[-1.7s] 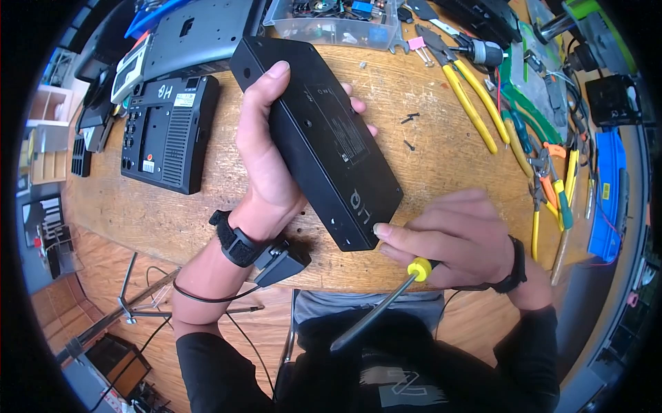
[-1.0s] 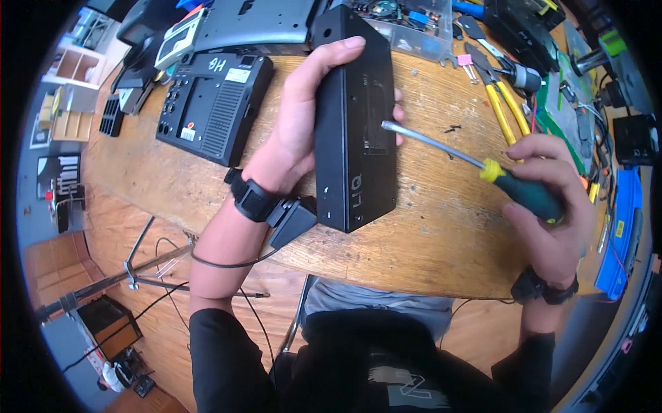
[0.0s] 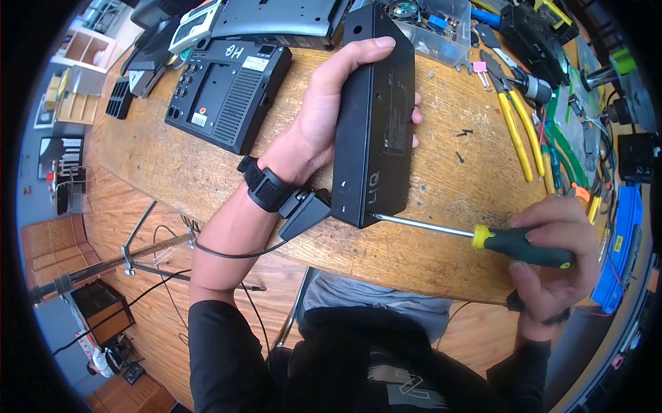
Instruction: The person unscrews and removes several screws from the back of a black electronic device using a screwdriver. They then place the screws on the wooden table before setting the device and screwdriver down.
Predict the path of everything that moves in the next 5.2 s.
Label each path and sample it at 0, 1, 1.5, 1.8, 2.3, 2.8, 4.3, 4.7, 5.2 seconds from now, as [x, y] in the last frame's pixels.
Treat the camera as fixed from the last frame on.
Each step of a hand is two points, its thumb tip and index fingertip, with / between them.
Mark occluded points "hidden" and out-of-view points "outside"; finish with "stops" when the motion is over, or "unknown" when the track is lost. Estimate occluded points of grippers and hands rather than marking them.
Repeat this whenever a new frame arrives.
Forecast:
black rectangular electronic device: [373, 117] [373, 118] [373, 118] [374, 118] [373, 118] [373, 118] [394, 130] [396, 134] [421, 156]
green and yellow screwdriver: [480, 236] [477, 234] [478, 234] [475, 240] [474, 236] [475, 233] [474, 145] [485, 138] [481, 147]
left hand: [377, 38]/[417, 72] [379, 41]/[416, 75] [378, 41]/[416, 75] [379, 42]/[416, 75] [380, 42]/[416, 75] [379, 42]/[416, 76] [385, 55]/[428, 84] [391, 55]/[429, 89] [418, 88]/[440, 111]
right hand: [502, 260]/[530, 233] [489, 267]/[537, 226] [501, 257]/[531, 230] [495, 266]/[526, 236] [497, 266]/[528, 230] [503, 257]/[529, 237] [466, 164]/[477, 158] [474, 157]/[480, 155] [464, 162]/[469, 158]

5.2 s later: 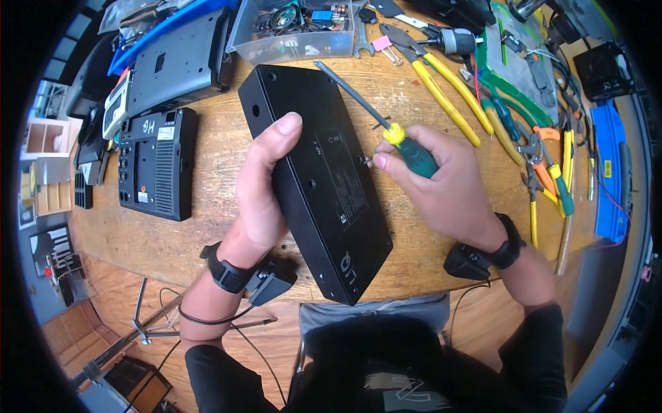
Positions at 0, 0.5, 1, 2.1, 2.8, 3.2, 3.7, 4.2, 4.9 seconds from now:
black rectangular electronic device: [316, 178] [320, 182] [288, 171] [274, 163] stops
green and yellow screwdriver: [394, 134] [384, 157] [428, 104] [401, 150] [405, 148] [401, 149] stops
small black screw: [369, 160] [365, 163] [333, 156] [317, 153] [322, 152] stops
left hand: [279, 112]/[328, 118] [287, 116]/[331, 124] [255, 93]/[315, 103] [240, 83]/[299, 91] [228, 85]/[300, 100] [228, 84]/[299, 99] [242, 85]/[302, 98] stops
right hand: [378, 159]/[387, 151] [371, 175]/[382, 159] [428, 131]/[426, 112] [442, 170]/[453, 136] [443, 169]/[455, 134] [442, 166]/[453, 132] [444, 163]/[453, 130] [441, 158]/[452, 111] [448, 152]/[452, 111]

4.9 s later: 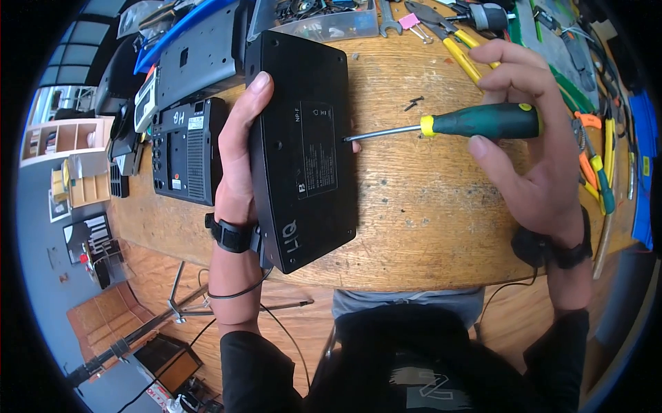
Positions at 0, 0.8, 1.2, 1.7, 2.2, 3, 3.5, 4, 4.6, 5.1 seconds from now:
green and yellow screwdriver: [428, 126] [429, 131] [424, 130] [426, 129] [427, 130] [426, 129] [424, 126] [494, 35] [469, 64] [423, 84]
small black screw: [345, 139] [346, 143] [346, 143] [347, 146] [364, 146] [346, 143] [345, 143] hidden hidden hidden
left hand: [259, 71]/[327, 79] [260, 74]/[332, 84] [261, 75]/[331, 86] [256, 75]/[330, 90] [254, 77]/[327, 86] [259, 76]/[328, 87] [258, 75]/[330, 91] [261, 74]/[332, 88] [264, 73]/[325, 96] [261, 72]/[323, 98]
right hand: [482, 135]/[484, 88] [508, 119]/[485, 80] [506, 133]/[487, 77] [507, 119]/[484, 67] [493, 125]/[486, 97] [496, 111]/[489, 89] [501, 118]/[491, 101] [547, 55]/[521, 70] [441, 92]/[446, 99] [409, 110]/[425, 100]

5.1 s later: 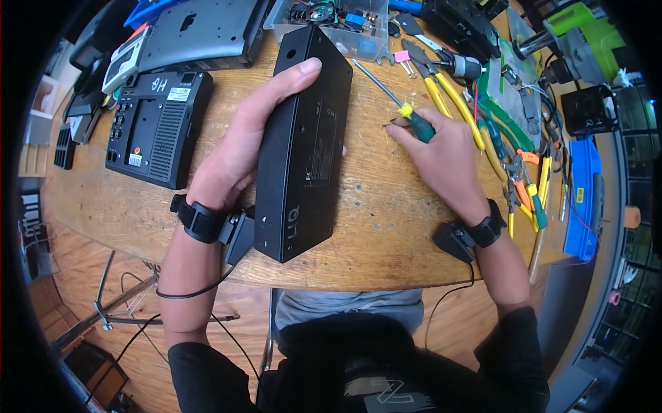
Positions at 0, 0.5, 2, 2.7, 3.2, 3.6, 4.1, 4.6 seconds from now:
black rectangular electronic device: [303, 145] [305, 142] [311, 131] [308, 132] [305, 134] stops
green and yellow screwdriver: [407, 110] [399, 106] [362, 102] [425, 45] [419, 105] [413, 97] [407, 106] [406, 110]
small black screw: [388, 125] hidden [315, 123] [308, 126] [304, 128] [300, 122] [299, 125] [296, 115]
left hand: [311, 57]/[337, 100] [310, 59]/[340, 99] [298, 60]/[325, 80] [303, 58]/[336, 92] stops
right hand: [392, 129]/[403, 124] [388, 125]/[405, 125] [320, 124]/[336, 119] [427, 78]/[426, 50] [481, 125]/[486, 63] [480, 117]/[489, 59] [472, 112]/[481, 73] [487, 119]/[481, 66]

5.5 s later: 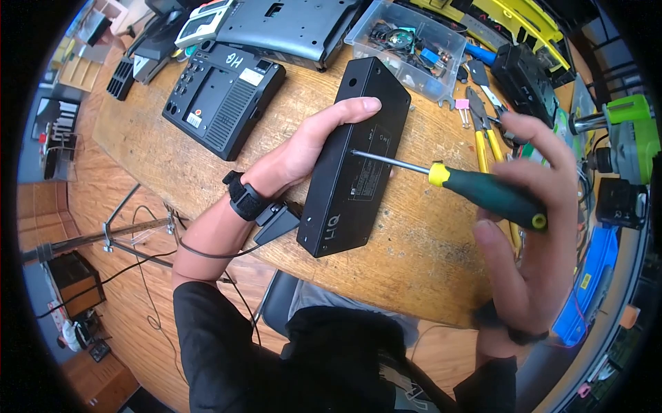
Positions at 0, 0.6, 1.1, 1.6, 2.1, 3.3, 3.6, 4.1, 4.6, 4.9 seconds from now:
green and yellow screwdriver: [439, 173] [438, 170] [440, 168] [443, 171] [442, 175] [465, 166] [461, 167] [470, 162] [461, 133] [453, 130]
right hand: [489, 209]/[503, 170] [487, 205]/[500, 160] [484, 204]/[500, 161] [484, 205]/[504, 153] [486, 200]/[503, 167] [440, 163]/[452, 165] [439, 162]/[448, 164] [443, 159]/[451, 162] [434, 131]/[442, 125] [426, 131]/[430, 121]

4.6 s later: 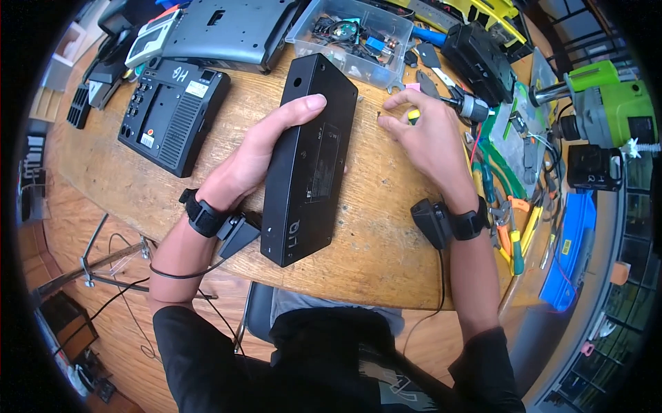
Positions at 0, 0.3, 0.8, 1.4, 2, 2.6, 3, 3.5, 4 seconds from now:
green and yellow screwdriver: [414, 118] [405, 115] [418, 116] [408, 107] [418, 152] [400, 114] [405, 115] [414, 173] [442, 141]
small black screw: [380, 114] [380, 114] [380, 114] [376, 101] [367, 95] [360, 96] [363, 98] [372, 101] [382, 96]
left hand: [317, 93]/[343, 125] [315, 96]/[340, 115] [317, 89]/[343, 126] [317, 90]/[344, 128] [321, 95]/[344, 128] [326, 105]/[344, 129] [327, 108]/[342, 124] [323, 113]/[344, 131] [309, 97]/[343, 121]
right hand: [385, 119]/[393, 111] [376, 120]/[381, 110] [390, 118]/[398, 108] [379, 110]/[384, 102] [371, 99]/[374, 98] [364, 102]/[370, 99] [366, 103]/[370, 98] [370, 108]/[375, 100] [469, 71]/[454, 66]

